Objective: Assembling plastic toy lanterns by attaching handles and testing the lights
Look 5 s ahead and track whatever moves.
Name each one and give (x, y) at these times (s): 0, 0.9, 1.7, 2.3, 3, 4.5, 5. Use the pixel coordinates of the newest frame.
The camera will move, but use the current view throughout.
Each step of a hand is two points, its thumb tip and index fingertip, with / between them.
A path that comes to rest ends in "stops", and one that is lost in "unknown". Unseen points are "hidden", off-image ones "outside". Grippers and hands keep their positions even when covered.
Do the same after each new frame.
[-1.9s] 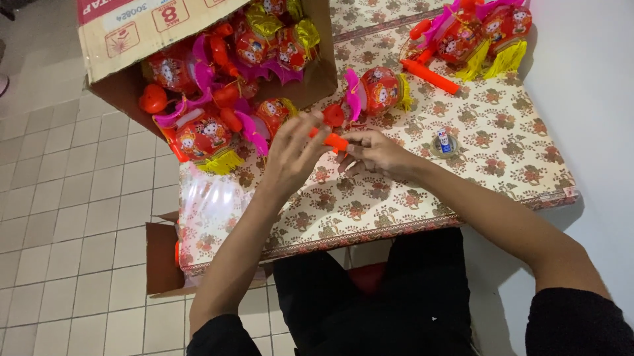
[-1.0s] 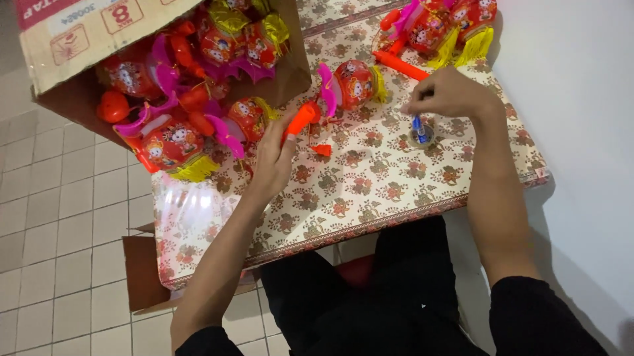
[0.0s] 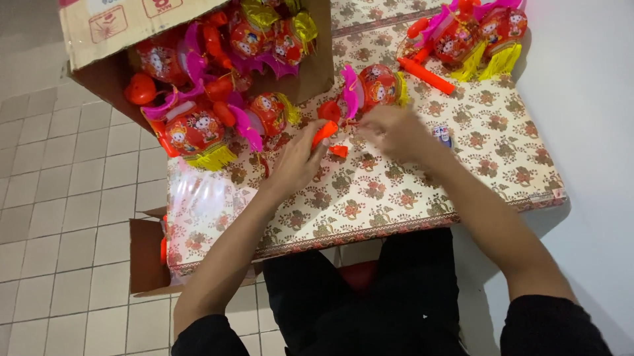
orange-red plastic tube handle: (322, 135) (333, 156) (337, 160) (337, 153) (340, 152) (346, 153) (345, 155)
small orange-red handle cap: (339, 151) (352, 129) (345, 131) (348, 127) stops
left hand: (329, 140)/(330, 125) (336, 147)/(348, 146) (337, 146)/(350, 141) (347, 153)/(340, 140) (350, 160)/(343, 143) (351, 169)/(346, 149) (351, 168)/(350, 147)
right hand: (359, 134)/(360, 131) (346, 128)/(340, 116) (337, 129)/(326, 131) (344, 134)/(344, 140) (348, 128)/(344, 131) (353, 128)/(352, 136) (345, 132)/(352, 139)

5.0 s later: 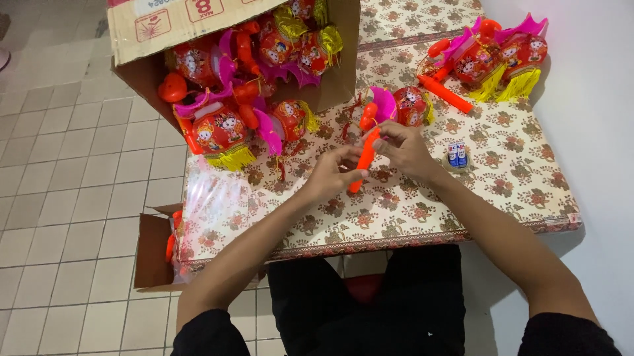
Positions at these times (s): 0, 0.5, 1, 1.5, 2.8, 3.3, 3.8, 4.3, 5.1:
red toy lantern with pink top and yellow tassel: (407, 107) (406, 107) (404, 108) (395, 115) (370, 134) (365, 134) (358, 135) (355, 139) (352, 136)
orange-red plastic tube handle: (363, 164) (359, 164) (362, 159) (340, 141) (321, 128) (329, 146) (324, 144) (326, 144) (320, 141)
small orange-red handle cap: (373, 135) (372, 137) (374, 145) (348, 126) (326, 107) (323, 131) (321, 139) (324, 139) (319, 135)
left hand: (368, 177)/(367, 157) (366, 172)/(363, 155) (366, 170)/(358, 159) (343, 148)/(345, 132) (316, 129)/(329, 126) (356, 169)/(338, 136) (359, 161)/(331, 137) (351, 158)/(330, 137) (344, 152)/(327, 135)
right hand: (365, 141)/(371, 149) (364, 145)/(373, 153) (365, 153)/(381, 150) (418, 115)/(411, 108) (393, 127)/(385, 119) (377, 156)/(369, 134) (387, 134)/(369, 133) (370, 143)/(384, 169) (378, 148)/(371, 150)

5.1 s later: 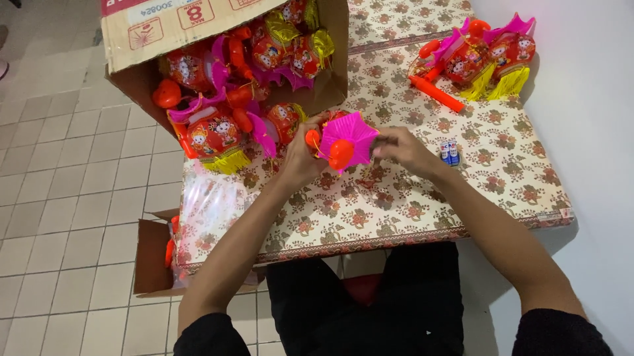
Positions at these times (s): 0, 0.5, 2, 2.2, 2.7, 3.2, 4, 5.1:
red toy lantern with pink top and yellow tassel: (345, 137) (351, 142) (337, 133) (338, 133) (332, 136) (344, 156) (349, 152) (363, 170)
orange-red plastic tube handle: (314, 142) (324, 149) (300, 139) (301, 139) (292, 136) (308, 153) (315, 147) (337, 165)
small orange-red handle cap: (312, 136) (323, 148) hidden hidden hidden hidden (314, 138) (339, 162)
left hand: (338, 153)/(320, 136) (347, 163)/(332, 142) (319, 157)/(302, 121) (322, 158)/(305, 118) (312, 160)/(303, 120) (322, 177)/(321, 132) (343, 173)/(329, 144) (344, 189)/(342, 161)
right hand: (371, 149)/(364, 150) (374, 130)/(373, 136) (386, 126)/(375, 143) (385, 124)/(380, 149) (370, 149)/(368, 159) (367, 152)/(361, 140) (386, 124)/(386, 127) (369, 143)/(375, 152)

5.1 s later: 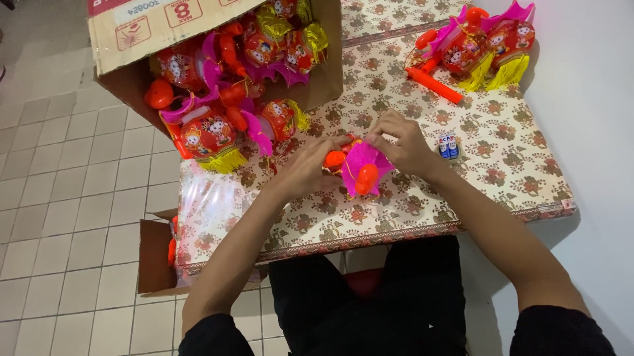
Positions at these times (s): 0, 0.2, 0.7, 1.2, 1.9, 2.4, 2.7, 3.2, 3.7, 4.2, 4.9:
red toy lantern with pink top and yellow tassel: (361, 165) (353, 152) (339, 137) (345, 146) (337, 137) (334, 137) (335, 134) (334, 132) (338, 131) (357, 162) (349, 136)
orange-red plastic tube handle: (334, 161) (324, 147) (311, 135) (322, 142) (312, 133) (314, 136) (321, 137) (332, 141) (325, 143) (334, 159) (309, 142)
small orange-red handle cap: (336, 157) (326, 141) (310, 123) (321, 131) (310, 120) (314, 129) (324, 132) (336, 139) (326, 140) (335, 156) (299, 128)
left hand: (342, 185)/(338, 156) (347, 178)/(336, 142) (351, 159)/(323, 130) (355, 172)/(329, 134) (351, 162)/(317, 125) (348, 164)/(316, 128) (345, 160)/(318, 128) (338, 159)/(321, 131) (341, 155)/(323, 131) (345, 184)/(338, 154) (340, 170)/(327, 134)
right hand: (366, 137)/(373, 146) (377, 129)/(366, 118) (355, 152)/(357, 143) (364, 141)/(367, 135) (373, 156)/(363, 155) (368, 144)/(362, 136) (368, 142)/(353, 125) (362, 148)/(346, 129) (400, 110)/(382, 129) (373, 151)/(374, 141) (383, 109)/(365, 131)

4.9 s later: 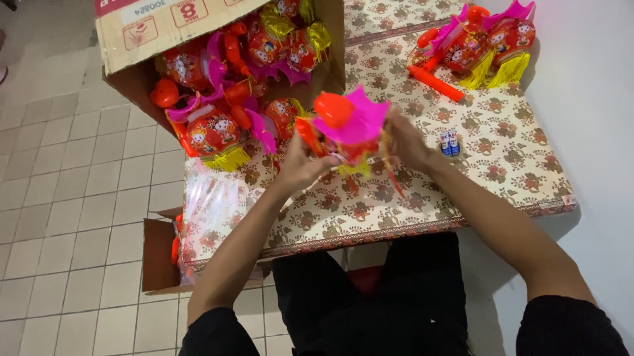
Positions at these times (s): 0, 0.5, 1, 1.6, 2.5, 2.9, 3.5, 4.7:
red toy lantern with pink top and yellow tassel: (351, 133) (322, 116) (339, 116) (336, 113) (330, 111) (320, 108) stops
orange-red plastic tube handle: (311, 138) (288, 125) (306, 131) (303, 129) (299, 130) (289, 129) stops
small orange-red handle cap: (301, 125) (270, 106) (284, 114) (280, 112) (274, 113) (265, 114) stops
left hand: (342, 166)/(329, 130) (312, 140)/(299, 100) (330, 141)/(310, 116) (328, 151)/(306, 120) (324, 143)/(301, 115) (315, 136)/(294, 111) (321, 140)/(296, 118) (320, 138)/(295, 117)
right hand: (384, 106)/(366, 127) (355, 149)/(356, 160) (357, 148)/(367, 149) (357, 146)/(354, 155) (356, 151)/(350, 155) (353, 160)/(342, 157) (343, 173)/(350, 180) (345, 168)/(353, 174)

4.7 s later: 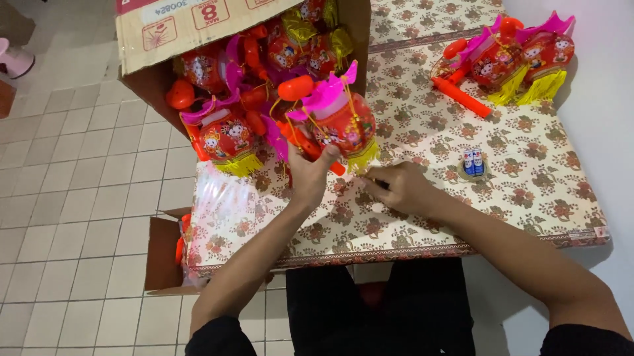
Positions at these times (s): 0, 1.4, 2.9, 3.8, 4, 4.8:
red toy lantern with pink top and yellow tassel: (344, 121) (381, 138) (537, 70) (428, 120) stops
orange-red plastic tube handle: (309, 146) (325, 146) (459, 89) (437, 120) stops
small orange-red handle cap: (284, 128) (297, 119) (435, 71) (437, 91) (437, 91) hidden
red toy lantern with pink top and yellow tassel: (278, 135) (278, 135) (278, 135) (316, 124) (317, 127) (368, 96)
left hand: (338, 151)/(313, 126) (334, 155)/(326, 124) (452, 82)/(428, 68) (316, 170)/(312, 174) (308, 178)/(292, 184) (294, 145)/(290, 133)
right hand: (361, 182)/(369, 188) (367, 178)/(382, 191) (484, 84)/(493, 58) (322, 160)/(315, 119) (312, 155)/(304, 117) (355, 123)/(364, 72)

